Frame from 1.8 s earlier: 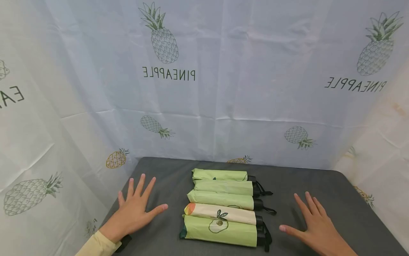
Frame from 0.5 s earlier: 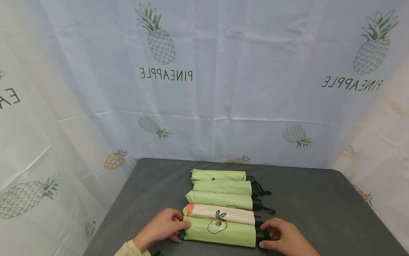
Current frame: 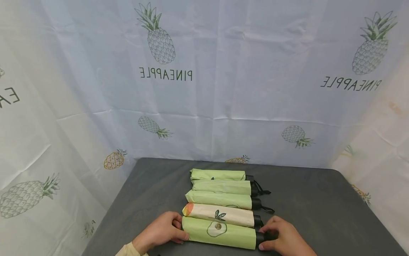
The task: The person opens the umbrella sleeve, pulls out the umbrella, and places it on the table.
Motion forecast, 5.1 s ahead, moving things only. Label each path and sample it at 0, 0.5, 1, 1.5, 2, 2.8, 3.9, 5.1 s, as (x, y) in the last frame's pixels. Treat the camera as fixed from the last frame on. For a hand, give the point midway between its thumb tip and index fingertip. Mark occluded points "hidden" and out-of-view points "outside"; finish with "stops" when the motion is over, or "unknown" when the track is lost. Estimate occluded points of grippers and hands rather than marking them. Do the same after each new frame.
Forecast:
green sleeve with avocado and pit print: (219, 233) (218, 216) (219, 188) (222, 180) (223, 181) (223, 182) (224, 180) (221, 178)
black umbrella with yellow tip: (260, 239) (262, 219) (262, 189) (263, 185) (264, 186) (265, 186) (271, 185) (275, 182)
left hand: (185, 238) (184, 220) (189, 192) (193, 177) (195, 179) (197, 179) (197, 179) (192, 177)
right hand: (261, 243) (262, 223) (258, 189) (261, 183) (262, 183) (261, 182) (272, 181) (283, 177)

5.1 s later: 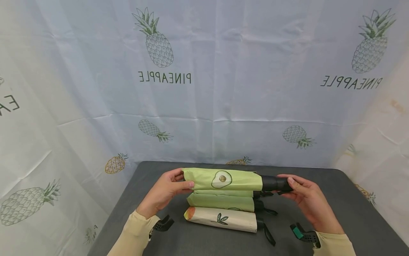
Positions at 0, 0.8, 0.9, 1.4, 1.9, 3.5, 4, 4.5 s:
green sleeve with avocado and pit print: (222, 180) (218, 178) (218, 178) (217, 177) (216, 177) (219, 241) (222, 241) (224, 241)
black umbrella with yellow tip: (277, 183) (278, 183) (279, 183) (280, 183) (281, 183) (295, 183) stops
left hand: (193, 180) (189, 178) (188, 177) (187, 177) (185, 176) (189, 239) (185, 236) (182, 214)
right hand: (285, 179) (294, 178) (295, 178) (301, 180) (306, 180) (326, 186) (325, 188) unknown

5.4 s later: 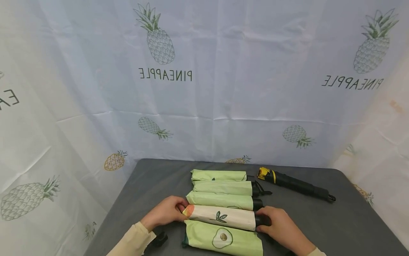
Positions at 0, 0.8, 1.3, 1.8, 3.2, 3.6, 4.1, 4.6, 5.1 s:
cream sleeve with peach and leaf print: (220, 217) (220, 180) (223, 180) (223, 182) (225, 182) (223, 181) (222, 180) stops
black umbrella with light green tip: (261, 220) (262, 185) (265, 186) (265, 187) (271, 186) (272, 185) (273, 185) stops
left hand: (188, 219) (187, 181) (195, 180) (195, 178) (197, 177) (196, 177) (194, 176) stops
right hand: (255, 226) (259, 187) (261, 184) (262, 184) (271, 180) (278, 179) (282, 179) (287, 179) (292, 179)

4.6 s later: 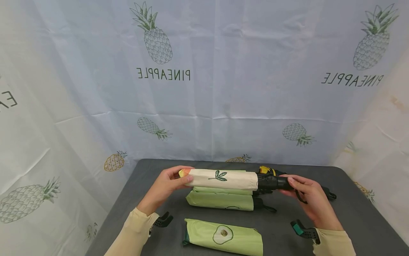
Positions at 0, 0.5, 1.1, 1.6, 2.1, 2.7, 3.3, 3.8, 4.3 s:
cream sleeve with peach and leaf print: (220, 178) (220, 178) (220, 178) (219, 178) (218, 178) (216, 177) (216, 178) (217, 181) (218, 212)
black umbrella with light green tip: (274, 183) (276, 183) (277, 182) (278, 182) (279, 181) (279, 181) (286, 184) (300, 188) (313, 192)
left hand: (192, 175) (192, 175) (192, 175) (192, 176) (190, 175) (188, 174) (188, 174) (189, 177) (193, 202)
right hand: (287, 177) (292, 178) (294, 177) (296, 177) (300, 178) (302, 178) (314, 182) unknown

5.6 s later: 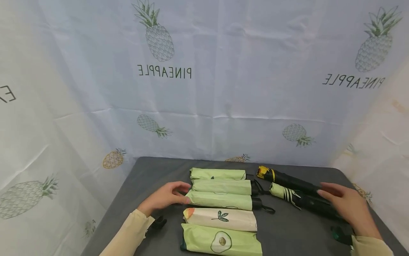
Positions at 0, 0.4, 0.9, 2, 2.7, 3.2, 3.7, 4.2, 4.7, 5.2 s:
green sleeve with avocado outline print: (219, 200) (219, 200) (219, 200) (217, 182) stops
black umbrella with green patterned tip: (257, 203) (257, 203) (258, 202) (255, 187) (258, 184) (260, 185) (263, 185) (264, 184) (264, 184) (267, 182)
left hand: (188, 194) (190, 199) (190, 202) (186, 182) (190, 182) (191, 181) (191, 180) (190, 179) stops

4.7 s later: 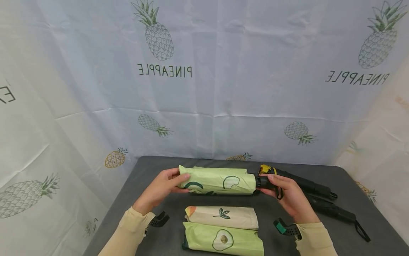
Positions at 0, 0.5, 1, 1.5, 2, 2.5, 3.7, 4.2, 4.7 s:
black umbrella with green patterned tip: (265, 183) (268, 181) (268, 181) (269, 180) (270, 179) (272, 178) (275, 178) (283, 182) hidden
right hand: (267, 175) (273, 174) (275, 174) (281, 173) (284, 173) (288, 173) (299, 173) (313, 178) unknown

